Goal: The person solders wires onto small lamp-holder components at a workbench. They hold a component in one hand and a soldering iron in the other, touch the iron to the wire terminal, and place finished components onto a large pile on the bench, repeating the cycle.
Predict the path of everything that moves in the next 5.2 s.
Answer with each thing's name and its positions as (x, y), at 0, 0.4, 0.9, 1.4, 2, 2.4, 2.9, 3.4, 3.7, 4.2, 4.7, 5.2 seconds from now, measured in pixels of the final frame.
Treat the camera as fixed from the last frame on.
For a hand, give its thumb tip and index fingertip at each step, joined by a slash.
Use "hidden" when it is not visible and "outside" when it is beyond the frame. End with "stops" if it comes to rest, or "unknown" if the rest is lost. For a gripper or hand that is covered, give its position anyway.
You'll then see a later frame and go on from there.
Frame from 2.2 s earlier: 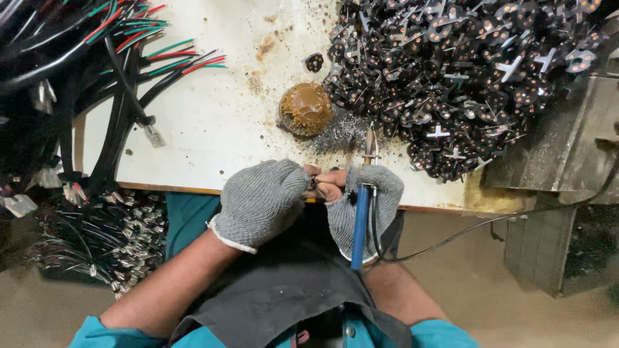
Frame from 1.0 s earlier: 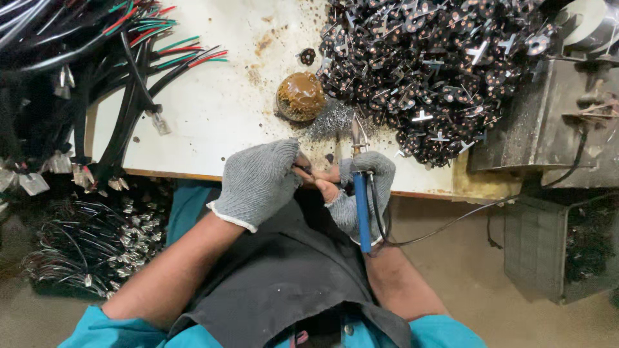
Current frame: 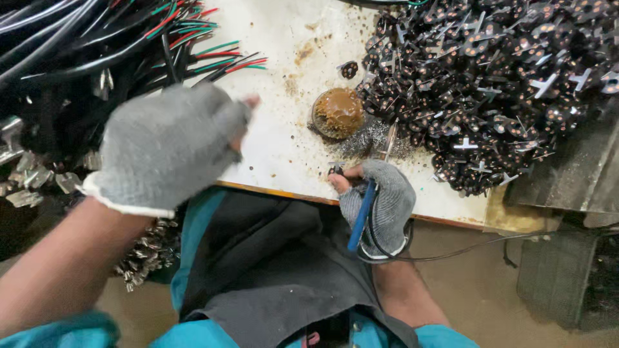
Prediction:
blue-handled soldering iron: (369, 195) (369, 197) (424, 227) (403, 224) (399, 221) (393, 234) (376, 201) (363, 202) (387, 209) (369, 235) (365, 241) (355, 245)
black cable with red and green wires: (172, 70) (165, 71) (296, 222) (316, 208) (315, 213) (308, 224) (282, 133) (290, 128) (305, 184) (315, 181) (321, 181) (322, 179)
left hand: (238, 141)/(235, 121) (177, 96)/(159, 52) (261, 256)/(294, 216) (329, 222)/(328, 212) (331, 221)/(326, 212) (330, 215)/(319, 212) (311, 137)/(300, 135) (315, 132)/(302, 128) (313, 184)/(312, 178) (318, 189)/(318, 178) (316, 191)/(319, 173) (318, 190)/(316, 173)
right hand: (330, 177)/(356, 173) (331, 177)/(358, 172) (366, 209)/(370, 201) (349, 216)/(361, 208) (347, 215)/(368, 202) (339, 216)/(366, 207) (339, 182)/(360, 179) (327, 183)/(346, 172) (349, 209)/(354, 185) (350, 220)/(355, 208) (344, 226)/(347, 207) (340, 229)/(342, 213)

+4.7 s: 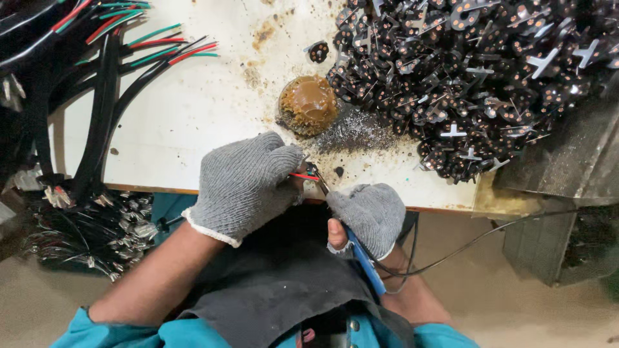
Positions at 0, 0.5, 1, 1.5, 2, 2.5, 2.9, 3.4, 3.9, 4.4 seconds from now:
blue-handled soldering iron: (349, 233) (341, 236) (356, 234) (342, 242) (339, 235) (367, 188) (364, 182) (358, 189) (375, 174) (370, 188)
small black lamp-holder component: (309, 169) (309, 169) (309, 169) (309, 169) (309, 169) (308, 166) (307, 166) (306, 168) (306, 164) (303, 157)
black cable with red and green wires: (297, 175) (298, 173) (297, 171) (301, 178) (300, 170) (301, 161) (301, 162) (302, 164) (300, 158) (287, 176)
left hand: (293, 186)/(294, 167) (295, 184)/(291, 166) (297, 181)/(292, 164) (304, 189)/(293, 172) (302, 178)/(293, 163) (301, 175)/(292, 157) (307, 175)/(293, 158) (304, 175)/(292, 159) (304, 166)/(291, 156) (301, 186)/(298, 176)
right hand: (327, 219)/(329, 198) (324, 221)/(326, 204) (338, 218)/(339, 199) (328, 227)/(326, 212) (326, 217)/(326, 204) (336, 175)/(349, 151) (328, 169)/(357, 152) (325, 170)/(354, 163) (314, 162)/(345, 149) (316, 179)/(349, 172)

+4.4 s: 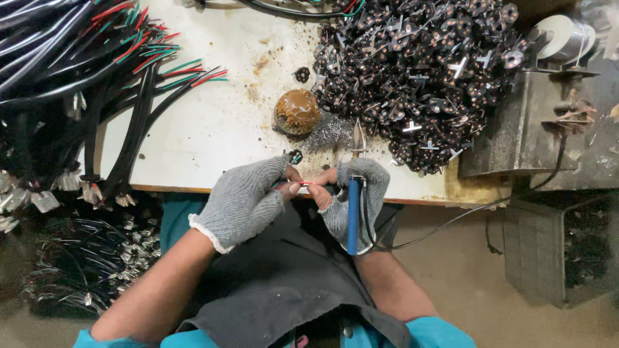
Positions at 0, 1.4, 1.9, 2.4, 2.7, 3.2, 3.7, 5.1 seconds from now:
small black lamp-holder component: (295, 157) (297, 159) (299, 168) (292, 155) (292, 155) (291, 160) (257, 84) (304, 178)
black cable with red and green wires: (282, 183) (287, 188) (294, 193) (286, 185) (285, 191) (282, 196) (244, 122) (277, 199)
left hand: (295, 189)/(292, 182) (297, 195)/(292, 189) (296, 194)/(284, 192) (295, 188)/(291, 186) (297, 195)/(294, 189) (297, 201)/(288, 196) (265, 124)/(255, 123) (292, 213)/(287, 210)
right hand: (308, 186)/(334, 176) (304, 191)/(325, 179) (306, 190)/(309, 193) (298, 192)/(312, 185) (306, 193)/(321, 180) (307, 196)/(338, 176) (322, 168)/(349, 162) (303, 191)/(331, 169)

